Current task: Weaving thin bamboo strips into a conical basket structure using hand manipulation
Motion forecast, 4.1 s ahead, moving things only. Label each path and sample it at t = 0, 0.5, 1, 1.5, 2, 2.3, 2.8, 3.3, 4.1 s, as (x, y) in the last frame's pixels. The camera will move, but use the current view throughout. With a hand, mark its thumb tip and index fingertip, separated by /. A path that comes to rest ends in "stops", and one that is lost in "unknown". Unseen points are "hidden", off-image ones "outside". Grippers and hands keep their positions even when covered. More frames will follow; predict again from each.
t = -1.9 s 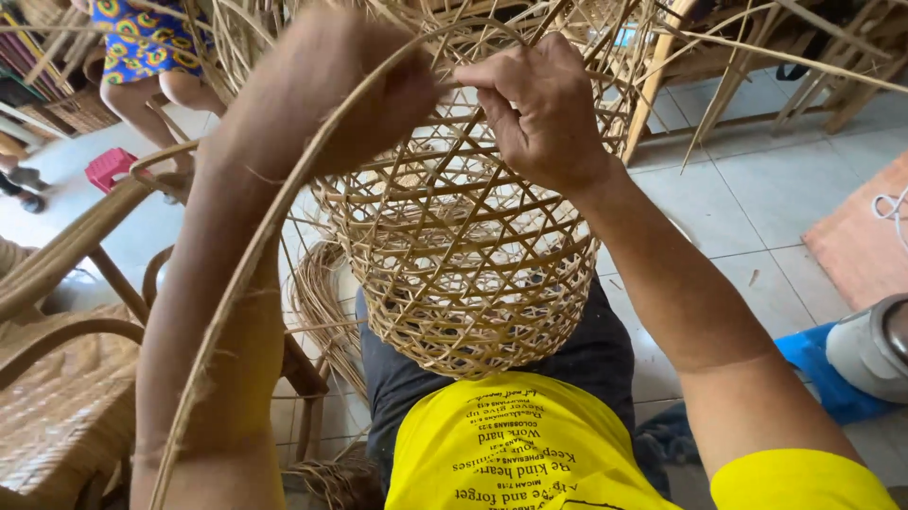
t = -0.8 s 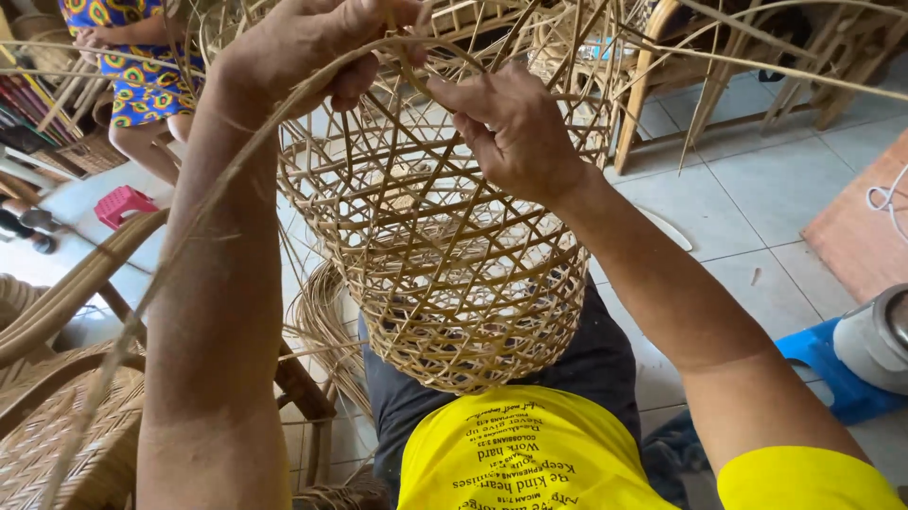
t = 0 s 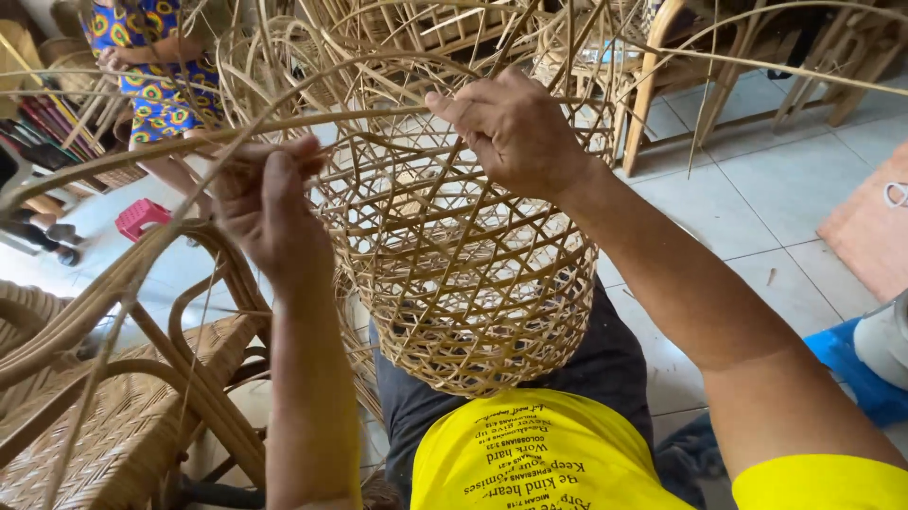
woven bamboo basket: (461, 241) (470, 237) (472, 237) (471, 243) (455, 242) (456, 241) (428, 254) (440, 262) (425, 261)
long bamboo weaving strip: (284, 125) (321, 125) (288, 113) (274, 115) (304, 113) (226, 120) (193, 151) (214, 184) (176, 199)
left hand: (276, 157)/(282, 162) (359, 370)/(379, 409) outside/(9, 322) (308, 142)/(296, 143) (299, 96)/(250, 82) (367, 97)/(361, 108) (372, 137)/(375, 114) (350, 128)/(359, 129) (319, 146)/(349, 136)
right hand: (449, 123)/(427, 101) (446, 117)/(427, 92) (446, 114)/(420, 90) (446, 130)/(425, 99) (446, 127)/(422, 99) (451, 128)/(421, 102) (422, 148)/(399, 117) (416, 141)/(401, 121) (444, 137)/(414, 137)

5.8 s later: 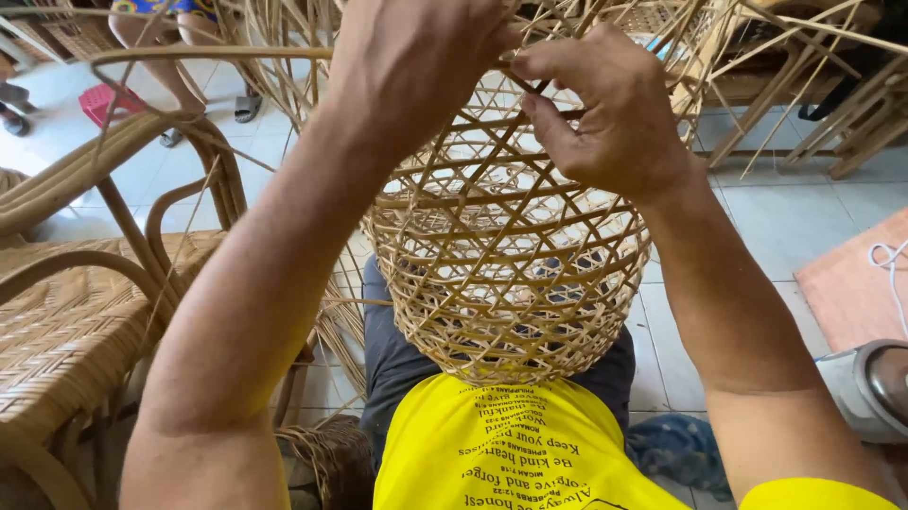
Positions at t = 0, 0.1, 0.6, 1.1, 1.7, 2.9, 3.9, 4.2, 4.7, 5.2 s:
woven bamboo basket: (508, 227) (514, 225) (521, 226) (518, 229) (527, 249) (519, 232) (535, 236) (536, 243) (525, 246) (512, 243)
long bamboo weaving strip: (291, 52) (306, 63) (319, 86) (323, 107) (359, 97) (360, 96) (364, 96) (375, 96) (363, 90) (345, 93)
right hand: (526, 97)/(519, 70) (525, 95)/(513, 68) (523, 87)/(531, 85) (524, 101)/(528, 96) (619, 92)/(620, 104) (680, 102)/(678, 102) (567, 155)/(596, 57) (584, 156)/(611, 98) (575, 140)/(600, 87) (573, 113)/(601, 103)

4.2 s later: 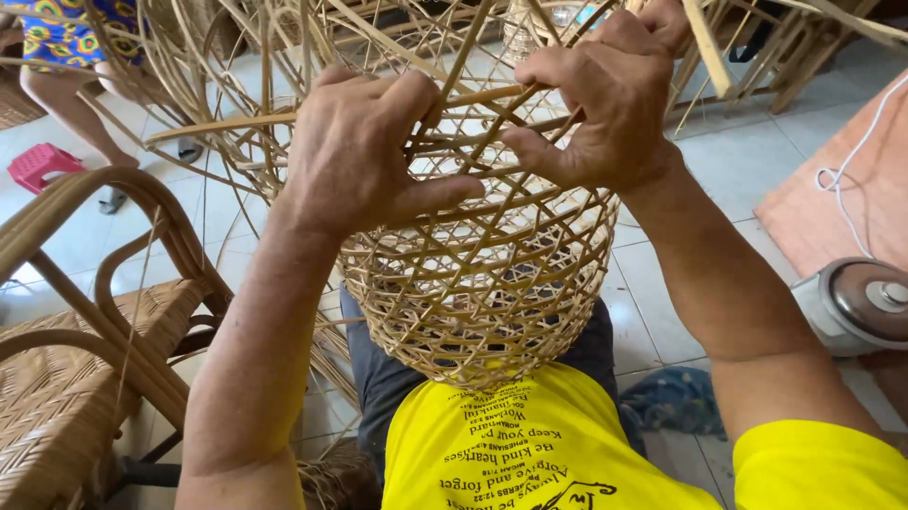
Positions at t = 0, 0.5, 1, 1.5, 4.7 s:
woven bamboo basket: (475, 238) (464, 242) (452, 241) (453, 246) (445, 210)
long bamboo weaving strip: (277, 119) (263, 115) (246, 120) (242, 123) (262, 89)
left hand: (483, 190)/(423, 132) (493, 160)/(437, 126) (416, 95)/(422, 98) (416, 122)/(394, 154) (440, 30)/(404, 86)
right hand: (503, 143)/(520, 81) (487, 130)/(505, 72) (484, 102)/(513, 88) (502, 104)/(510, 115) (460, 13)/outside

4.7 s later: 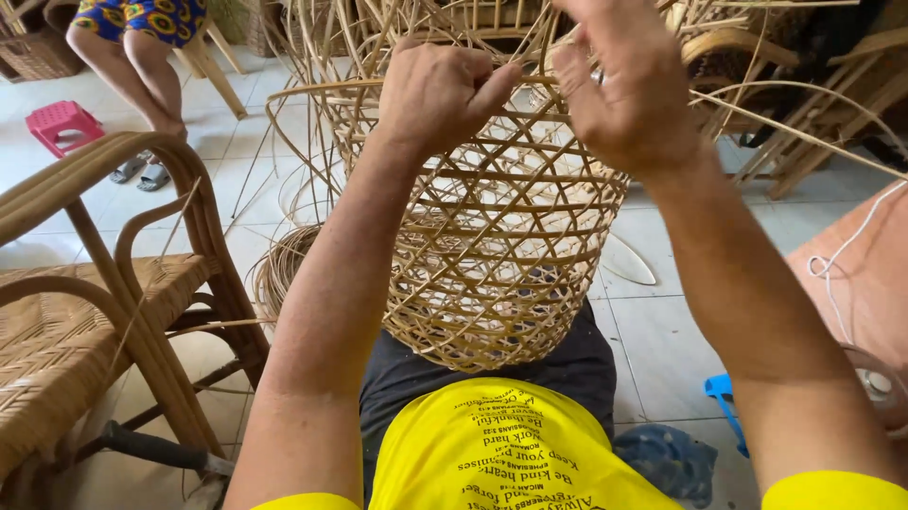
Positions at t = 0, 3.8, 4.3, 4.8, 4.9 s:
left hand: (519, 64)/(474, 106) (530, 62)/(495, 96) (530, 73)/(489, 108) stops

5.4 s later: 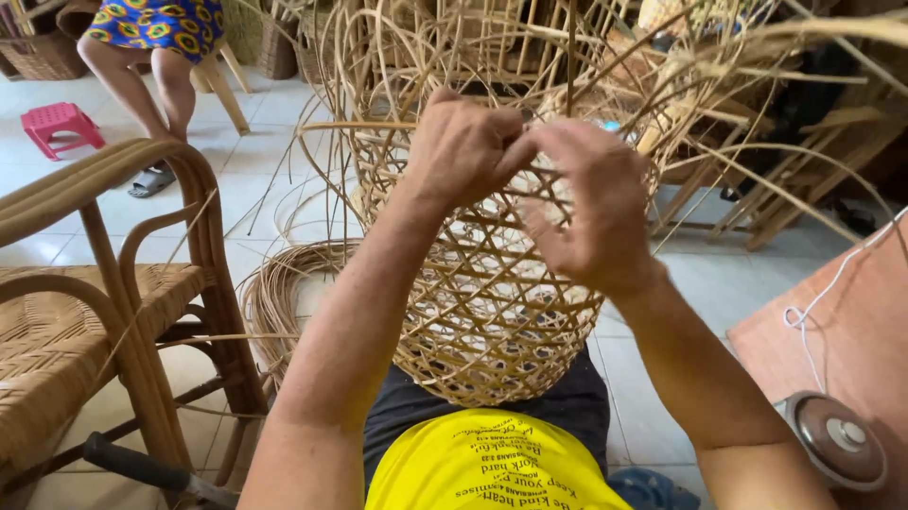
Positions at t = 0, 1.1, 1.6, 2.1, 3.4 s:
woven bamboo basket: (497, 255) (525, 259) (524, 260) (532, 272) (535, 276)
long bamboo weaving strip: (386, 125) (408, 136) (404, 122) (413, 125) (418, 131)
left hand: (550, 137)/(505, 158) (548, 145)/(503, 171) (562, 136)/(517, 161) (552, 125)/(522, 150) (562, 138)/(523, 158)
right hand: (519, 202)/(543, 134) (566, 152)/(566, 119) (570, 142)/(572, 104) (580, 166)/(588, 112) (563, 164)/(565, 130)

